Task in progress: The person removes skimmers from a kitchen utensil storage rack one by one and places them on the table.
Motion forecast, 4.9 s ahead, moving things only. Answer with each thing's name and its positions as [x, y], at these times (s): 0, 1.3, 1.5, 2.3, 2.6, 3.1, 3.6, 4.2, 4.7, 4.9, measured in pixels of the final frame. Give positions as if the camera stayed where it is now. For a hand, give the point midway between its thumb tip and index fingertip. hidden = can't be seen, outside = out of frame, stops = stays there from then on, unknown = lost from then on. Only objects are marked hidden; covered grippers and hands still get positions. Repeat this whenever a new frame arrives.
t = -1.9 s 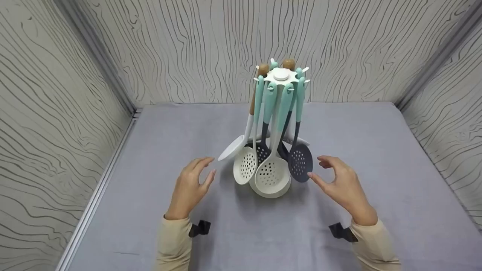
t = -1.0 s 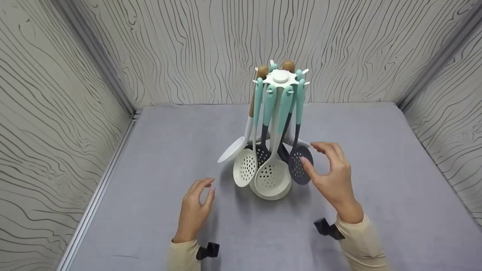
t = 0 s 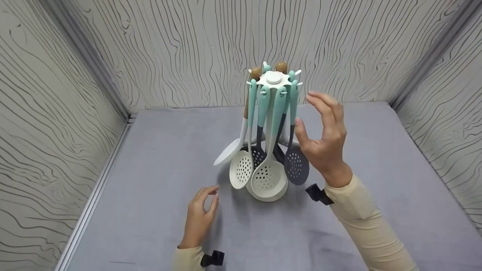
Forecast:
cream skimmer with teal handle: [250, 140] [250, 140] [250, 140] [250, 140] [250, 140] [249, 140] [247, 140] [240, 141] [236, 143] [236, 145]
left hand: [225, 198] [240, 180] [242, 175] [256, 151] [257, 148] [257, 151] [256, 150] [250, 152] [246, 154] [245, 156]
right hand: [308, 115] [285, 92] [286, 92] [291, 94] [287, 93] stops

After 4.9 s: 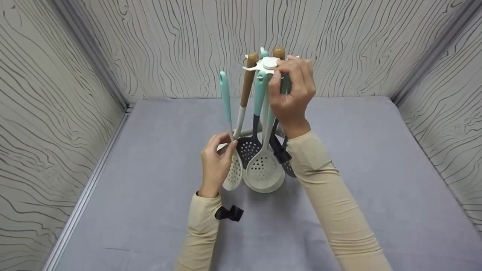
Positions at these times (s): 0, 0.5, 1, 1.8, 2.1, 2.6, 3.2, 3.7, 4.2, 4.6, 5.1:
cream skimmer with teal handle: [231, 134] [227, 139] [223, 145] [214, 154] [208, 155] [190, 158] [174, 160] [164, 160] [157, 160] [154, 159] [152, 160]
left hand: [241, 145] [237, 150] [232, 154] [224, 162] [218, 164] [200, 166] [182, 168] [172, 168] [164, 167] [162, 167] [160, 168]

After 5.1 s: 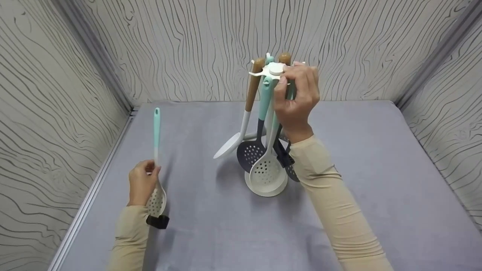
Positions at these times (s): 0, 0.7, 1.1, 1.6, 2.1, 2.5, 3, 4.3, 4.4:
cream skimmer with teal handle: [157, 163] [156, 163] [155, 162] [154, 162] [153, 164] [155, 165] [158, 166] [156, 174] [156, 175]

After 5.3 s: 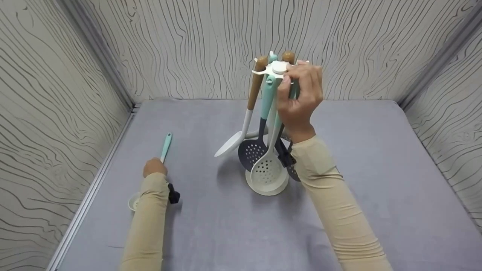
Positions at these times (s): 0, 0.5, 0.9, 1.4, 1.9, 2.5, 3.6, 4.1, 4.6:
left hand: [166, 174] [166, 175] [166, 175] [166, 178] [167, 177] [183, 172] [220, 190] [229, 177] [238, 162]
right hand: [293, 83] [293, 83] [294, 81] [298, 81] [300, 80] stops

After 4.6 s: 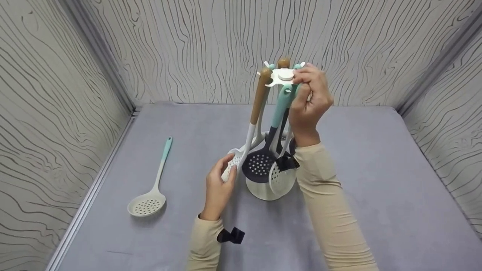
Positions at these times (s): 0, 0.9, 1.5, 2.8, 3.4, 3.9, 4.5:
white skimmer with wooden handle: [251, 129] [251, 129] [252, 129] [257, 139] [260, 144] [259, 144] [257, 142]
left hand: [240, 167] [252, 150] [255, 151] [262, 161] stops
right hand: [307, 87] [299, 89] [297, 90] [300, 87] [305, 88] stops

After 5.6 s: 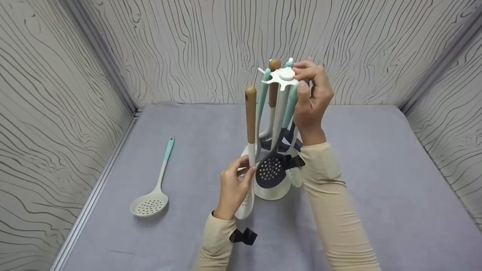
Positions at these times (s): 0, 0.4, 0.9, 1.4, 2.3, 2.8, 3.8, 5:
white skimmer with wooden handle: [252, 151] [245, 155] [240, 159] [231, 161] [219, 163] [208, 163] [197, 162] [193, 161]
left hand: [261, 168] [254, 171] [249, 175] [240, 176] [227, 178] [218, 178] [205, 177] [201, 178]

